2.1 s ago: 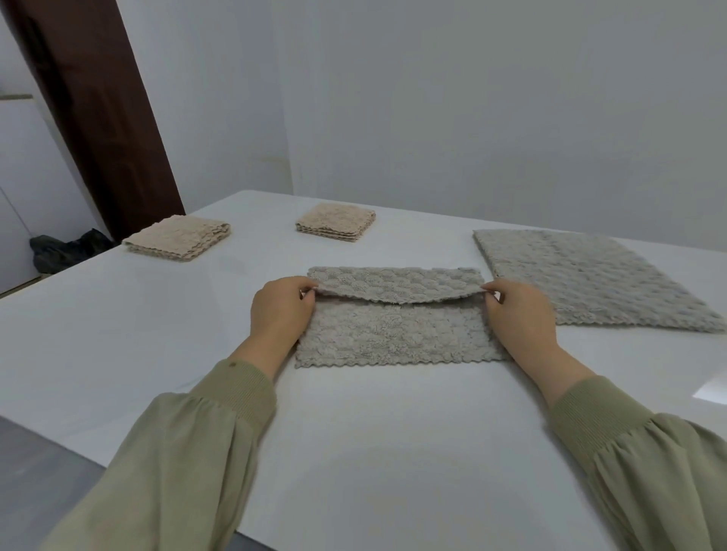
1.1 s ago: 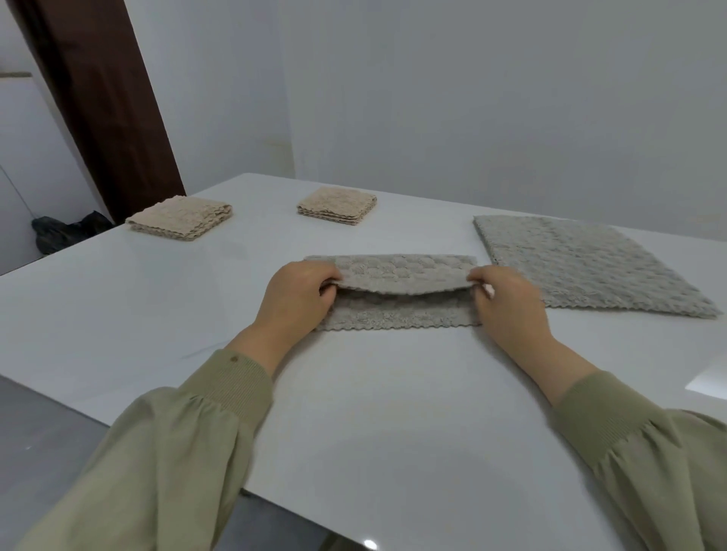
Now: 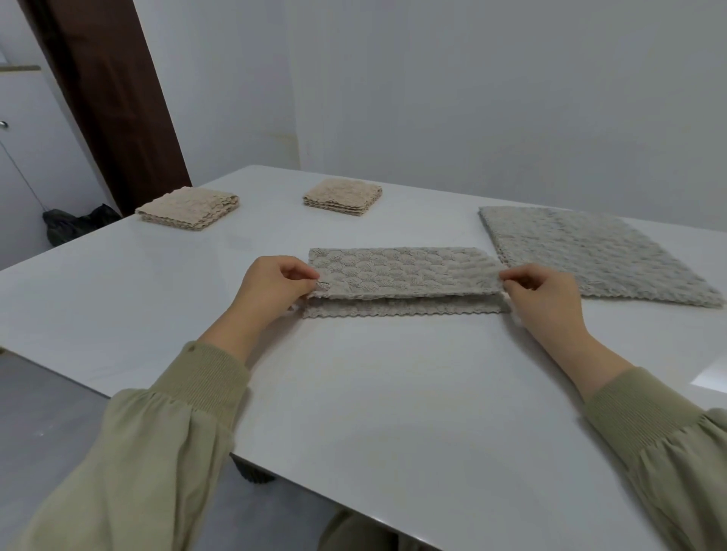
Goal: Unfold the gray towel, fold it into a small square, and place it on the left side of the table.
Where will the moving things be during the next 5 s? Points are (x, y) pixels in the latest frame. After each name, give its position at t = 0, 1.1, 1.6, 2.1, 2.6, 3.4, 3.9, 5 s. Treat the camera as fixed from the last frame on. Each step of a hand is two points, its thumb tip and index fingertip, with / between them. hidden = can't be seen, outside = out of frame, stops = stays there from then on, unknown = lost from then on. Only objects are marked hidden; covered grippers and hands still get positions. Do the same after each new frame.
gray towel: (406, 281) (404, 283) (410, 283) (405, 288) (397, 284) (420, 297) (413, 307) (421, 311)
left hand: (314, 285)/(318, 279) (309, 305)/(326, 301) (357, 243)/(366, 239) (378, 276)/(371, 253) (346, 260)/(347, 260) (394, 312)/(394, 283) (407, 308)/(397, 275) (393, 265)/(386, 250)
right hand: (509, 283)/(497, 277) (506, 303)/(495, 304) (468, 254)/(460, 241) (433, 266)/(440, 250) (445, 266)/(448, 276) (424, 296)/(434, 281) (423, 295)/(419, 269) (443, 274)/(439, 272)

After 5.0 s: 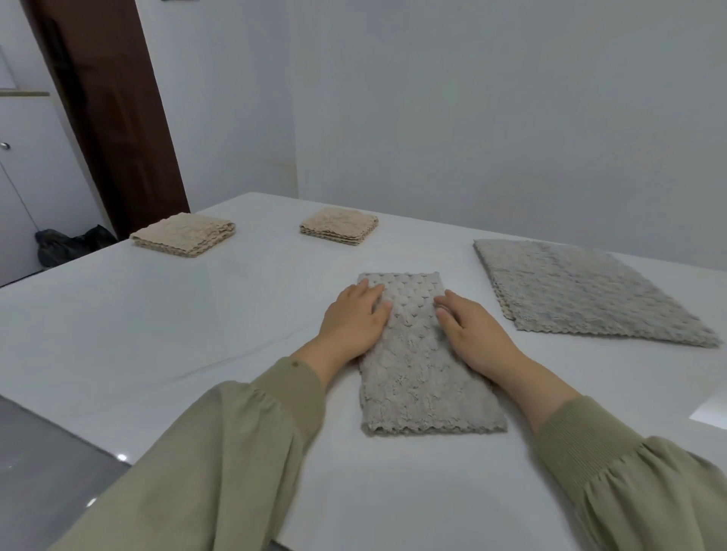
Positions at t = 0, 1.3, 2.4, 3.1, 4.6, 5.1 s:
gray towel: (417, 347) (415, 361) (419, 354) (429, 370) (425, 370) (423, 367)
left hand: (389, 299)/(382, 282) (371, 273)/(352, 277) (357, 288)/(375, 282) (434, 318)/(429, 304) (422, 327)/(417, 317) (382, 324)/(386, 327)
right hand: (439, 309)/(435, 306) (440, 273)/(443, 277) (457, 292)/(443, 284) (459, 318)/(445, 316) (443, 342)/(451, 341) (463, 337)/(463, 341)

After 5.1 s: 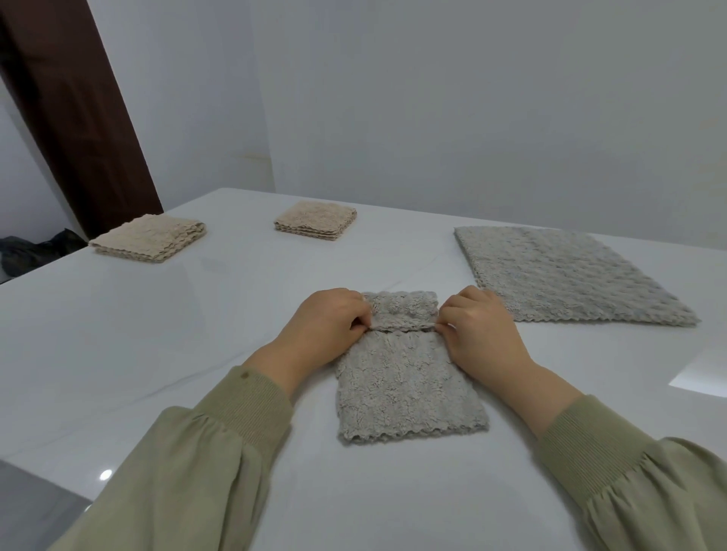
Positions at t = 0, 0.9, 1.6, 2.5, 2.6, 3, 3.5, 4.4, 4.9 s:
gray towel: (406, 366) (398, 344) (401, 354) (407, 319) (408, 320) (406, 318) (393, 323) stops
left hand: (361, 324)/(365, 327) (359, 289)/(362, 288) (369, 360)/(361, 359) (365, 345)/(370, 340) (363, 346)/(369, 342) (369, 351)/(376, 350) (376, 345)/(372, 355) (349, 266)/(356, 254) (390, 315)/(382, 286)
right hand: (445, 332)/(444, 337) (432, 292)/(424, 296) (436, 368)/(441, 371) (461, 339)/(453, 335) (462, 344)/(457, 342) (450, 323)/(452, 339) (387, 312)/(388, 280) (427, 276)/(420, 252) (412, 308)/(408, 287)

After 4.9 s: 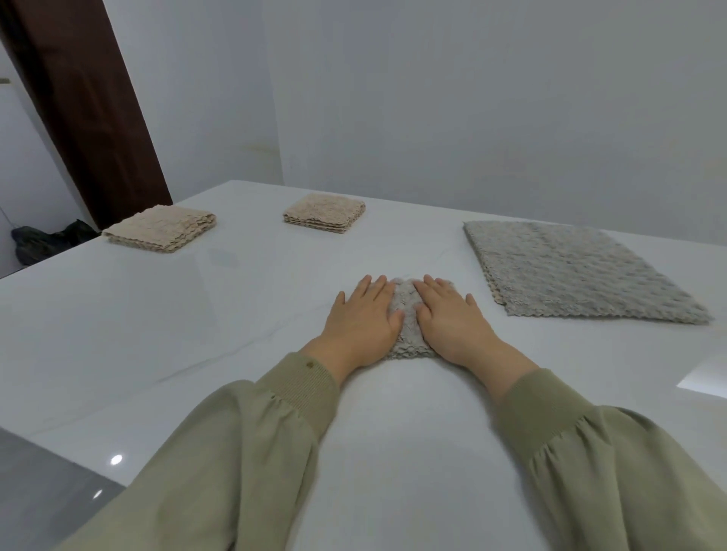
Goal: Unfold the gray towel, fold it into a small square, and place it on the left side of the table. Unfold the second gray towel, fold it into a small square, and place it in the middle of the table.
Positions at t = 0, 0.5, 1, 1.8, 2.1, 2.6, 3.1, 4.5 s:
gray towel: (409, 318) (398, 312) (249, 309) (204, 313) (213, 306) (203, 308) stops
left hand: (399, 307)/(390, 279) (385, 306)/(369, 330) (219, 272)/(209, 316) (222, 300)/(213, 275) (234, 289)/(228, 270) (421, 293)/(411, 270) (470, 292)/(457, 274) (424, 301)/(424, 282)
right hand: (420, 301)/(416, 280) (439, 318)/(430, 303) (258, 335)/(259, 335) (241, 309)/(251, 279) (281, 293)/(288, 272) (460, 298)/(464, 278) (532, 283)/(550, 302) (554, 268)/(543, 276)

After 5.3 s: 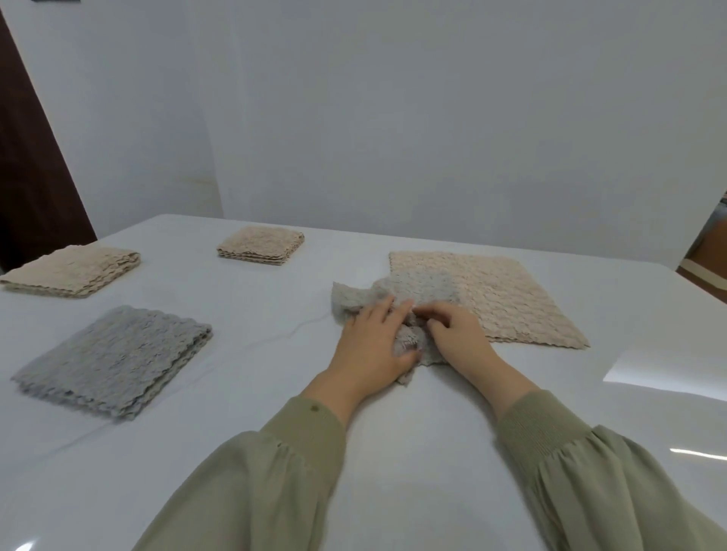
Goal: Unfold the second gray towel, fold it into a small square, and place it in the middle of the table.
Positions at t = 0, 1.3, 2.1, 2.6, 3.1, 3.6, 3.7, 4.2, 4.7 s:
gray towel: (403, 312) (376, 318) (355, 328) (354, 321) (368, 335) (362, 339) (360, 340) (345, 355) (369, 365)
stack of large beige towels: (494, 295) (527, 295) stops
left hand: (417, 346)/(409, 295) (382, 319)/(390, 296) (317, 335)/(331, 333) (372, 374)/(368, 330) (360, 374)/(371, 339) (311, 356)/(335, 355) (295, 348)/(327, 345) (260, 293)/(292, 296) (346, 386)/(353, 346)
right hand: (432, 324)/(412, 310) (456, 302)/(456, 289) (389, 328)/(378, 339) (386, 362)/(387, 351) (403, 323)/(404, 341) (392, 351)/(395, 324) (393, 349)/(395, 322) (393, 349)/(395, 322) (426, 326)/(441, 351)

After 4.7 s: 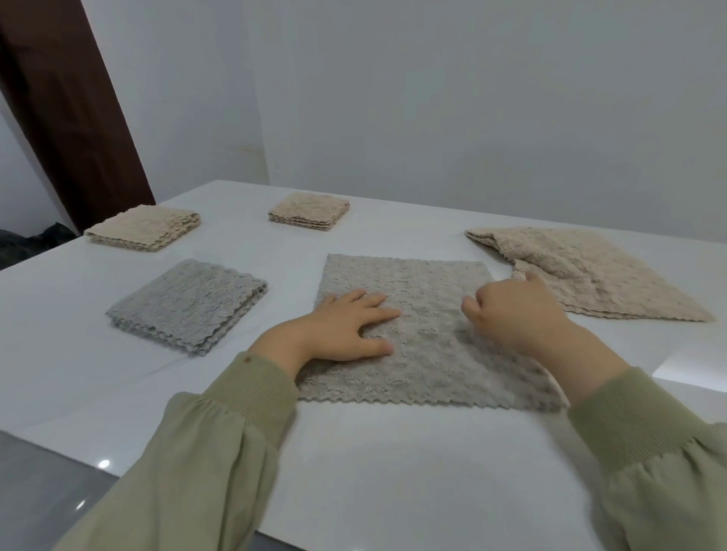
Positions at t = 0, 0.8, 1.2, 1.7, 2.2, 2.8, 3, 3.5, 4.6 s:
gray towel: (415, 327) (418, 335) (419, 342) (420, 345) (421, 337) (421, 274) (422, 274) (419, 276) (410, 289)
left hand: (393, 344)/(399, 309) (360, 283)/(375, 288) (343, 259)/(352, 259) (351, 267)/(355, 246) (347, 249)/(347, 253) (342, 239)/(353, 243) (343, 256)/(354, 250) (377, 288)/(375, 288) (325, 272)/(337, 276)
right hand: (475, 293)/(490, 317) (459, 303)/(460, 296) (482, 260)/(490, 286) (484, 277)/(480, 262) (500, 268)/(494, 265) (499, 254)/(493, 264) (510, 263)/(499, 256) (480, 289)/(477, 283) (499, 281)/(492, 286)

